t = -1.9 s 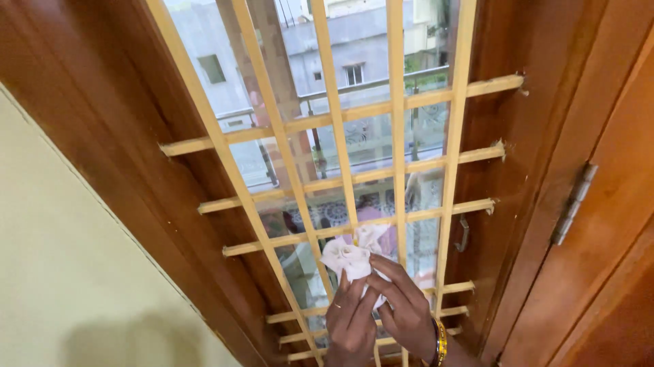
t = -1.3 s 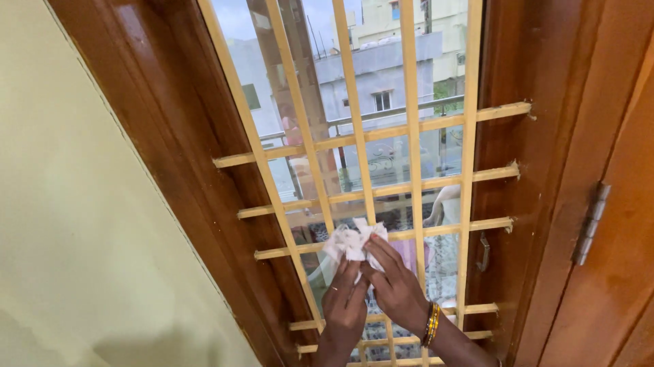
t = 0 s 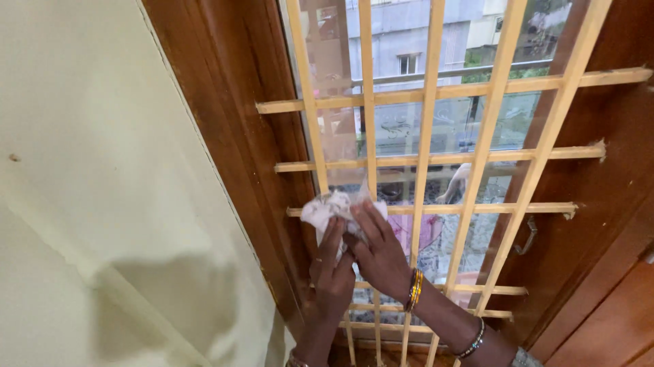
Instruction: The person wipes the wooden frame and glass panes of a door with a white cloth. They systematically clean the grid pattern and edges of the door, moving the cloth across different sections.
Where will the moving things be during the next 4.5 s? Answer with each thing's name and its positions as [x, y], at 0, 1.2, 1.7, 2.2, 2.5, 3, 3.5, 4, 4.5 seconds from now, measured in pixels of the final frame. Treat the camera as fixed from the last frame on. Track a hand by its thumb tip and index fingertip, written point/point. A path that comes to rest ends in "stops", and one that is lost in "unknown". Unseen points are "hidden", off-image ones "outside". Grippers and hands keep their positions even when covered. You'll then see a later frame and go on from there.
white cloth: [335, 212] [311, 235] [311, 252] [299, 148] [298, 162] [290, 148] [270, 160] hidden hidden
left hand: [345, 244]/[346, 238] [317, 271]/[306, 254] [301, 261]/[297, 239] [291, 178]/[287, 170] [302, 182]/[288, 165] [307, 196]/[291, 156] [302, 181]/[283, 163] [301, 184]/[290, 155] [287, 183]/[279, 160]
right hand: [354, 247]/[352, 236] [323, 259]/[313, 252] [328, 263]/[304, 241] [305, 184]/[294, 165] [303, 188]/[292, 175] [300, 180]/[282, 166] [281, 162]/[275, 148] [295, 170]/[287, 148] [292, 173]/[278, 144]

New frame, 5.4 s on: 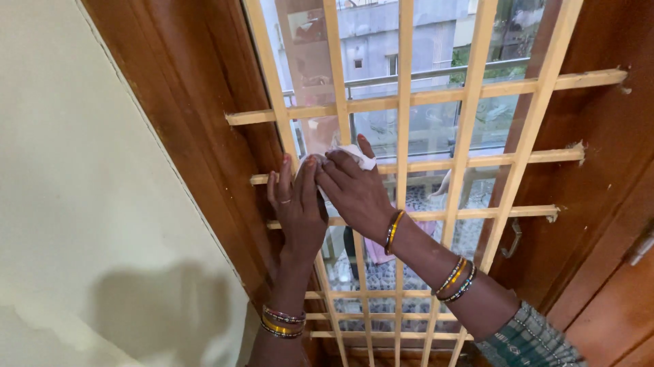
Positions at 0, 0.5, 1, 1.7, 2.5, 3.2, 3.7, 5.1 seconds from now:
white cloth: [345, 159] [334, 158] [380, 156] [397, 145] [439, 161] [441, 168] [502, 150] [559, 142]
left hand: [309, 185]/[310, 163] [310, 186]/[309, 162] [345, 196]/[354, 179] [353, 165]/[366, 140] [405, 181]/[423, 153] [405, 187]/[426, 164] [473, 170]/[490, 140] [550, 170]/[580, 138]
right hand: [330, 185]/[317, 167] [324, 190]/[313, 174] [365, 188]/[362, 186] [385, 164]/[371, 147] [433, 176]/[419, 160] [434, 191]/[429, 175] [500, 172]/[481, 146] [570, 171]/[566, 143]

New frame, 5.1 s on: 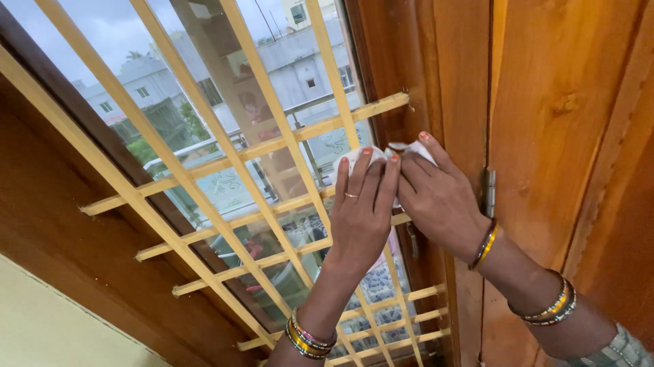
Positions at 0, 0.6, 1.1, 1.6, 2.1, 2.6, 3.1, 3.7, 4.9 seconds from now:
white cloth: [383, 161] [398, 175] [376, 65] [370, 94] [371, 97] [371, 79] [367, 89] [367, 103] [325, 130]
left hand: [387, 186]/[391, 157] [381, 204]/[397, 166] [379, 126]/[353, 57] [376, 142]/[358, 83] [364, 135]/[357, 98] [357, 127]/[364, 83] [358, 132]/[362, 113] [359, 133]/[363, 114] [303, 159]/[297, 119]
right hand: [400, 184]/[390, 161] [403, 200]/[394, 178] [383, 107]/[370, 65] [389, 135]/[365, 86] [391, 127]/[380, 107] [390, 132]/[372, 79] [390, 119]/[386, 113] [395, 120]/[380, 103] [350, 130]/[317, 111]

